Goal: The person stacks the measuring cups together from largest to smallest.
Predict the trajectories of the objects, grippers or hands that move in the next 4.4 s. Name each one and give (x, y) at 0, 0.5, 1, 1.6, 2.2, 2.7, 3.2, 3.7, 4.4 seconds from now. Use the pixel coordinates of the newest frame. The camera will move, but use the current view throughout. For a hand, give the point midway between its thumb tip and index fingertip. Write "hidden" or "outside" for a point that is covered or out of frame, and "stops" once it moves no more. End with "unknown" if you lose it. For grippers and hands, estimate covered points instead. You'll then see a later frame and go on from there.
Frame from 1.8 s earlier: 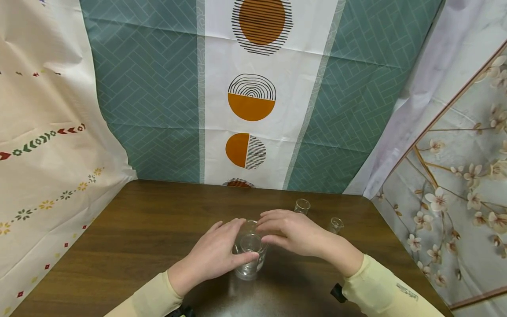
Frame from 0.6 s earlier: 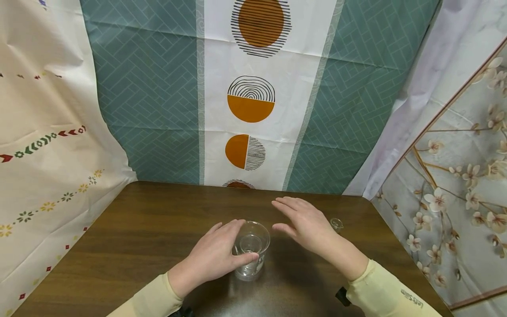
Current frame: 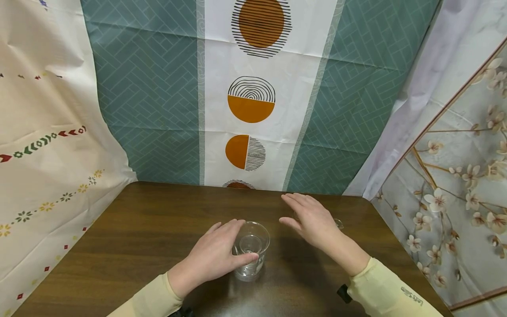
right hand: (280, 209) (287, 206) (292, 205) (295, 203) (297, 201) (297, 200) (298, 202) stops

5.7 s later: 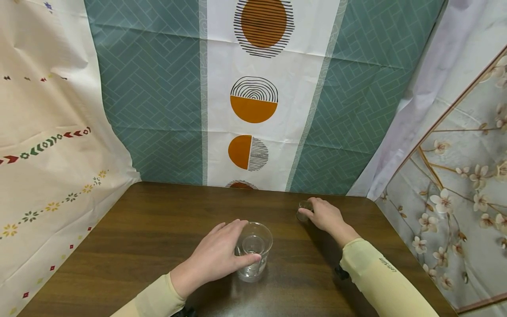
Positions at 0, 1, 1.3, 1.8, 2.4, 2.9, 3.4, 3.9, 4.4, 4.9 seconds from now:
small clear glass measuring cup: (304, 210) (304, 211) (304, 211) (305, 211) (303, 212) (300, 212) (295, 214) (293, 215) stops
right hand: (303, 207) (302, 209) (303, 209) (305, 208) (301, 207) (297, 208) (293, 210) (290, 213) stops

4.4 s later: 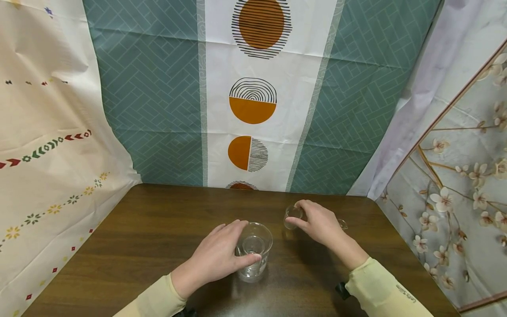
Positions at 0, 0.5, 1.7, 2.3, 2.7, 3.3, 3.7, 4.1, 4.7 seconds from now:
small clear glass measuring cup: (292, 217) (291, 218) (285, 220) (284, 221) (283, 221) (282, 220) (282, 220) (279, 221) (270, 225)
right hand: (290, 215) (288, 215) (281, 217) (280, 219) (279, 220) (278, 219) (277, 219) (276, 219) (265, 224)

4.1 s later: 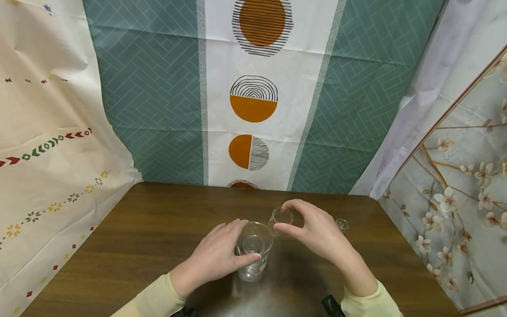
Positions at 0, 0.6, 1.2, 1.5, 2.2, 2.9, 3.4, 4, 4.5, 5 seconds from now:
small clear glass measuring cup: (280, 221) (270, 224) (265, 227) (263, 229) (260, 232) (259, 234) (259, 236) (258, 236) (255, 238) (254, 242)
right hand: (276, 219) (265, 223) (260, 225) (258, 227) (255, 231) (254, 233) (254, 236) (252, 237) (249, 239) (251, 244)

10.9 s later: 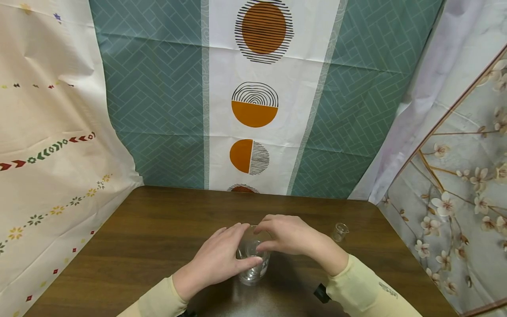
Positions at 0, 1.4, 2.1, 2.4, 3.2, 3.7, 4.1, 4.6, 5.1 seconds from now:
right hand: (255, 244) (263, 239) (272, 233) (277, 230) (294, 227) (305, 224) (312, 222) (319, 220) (326, 220)

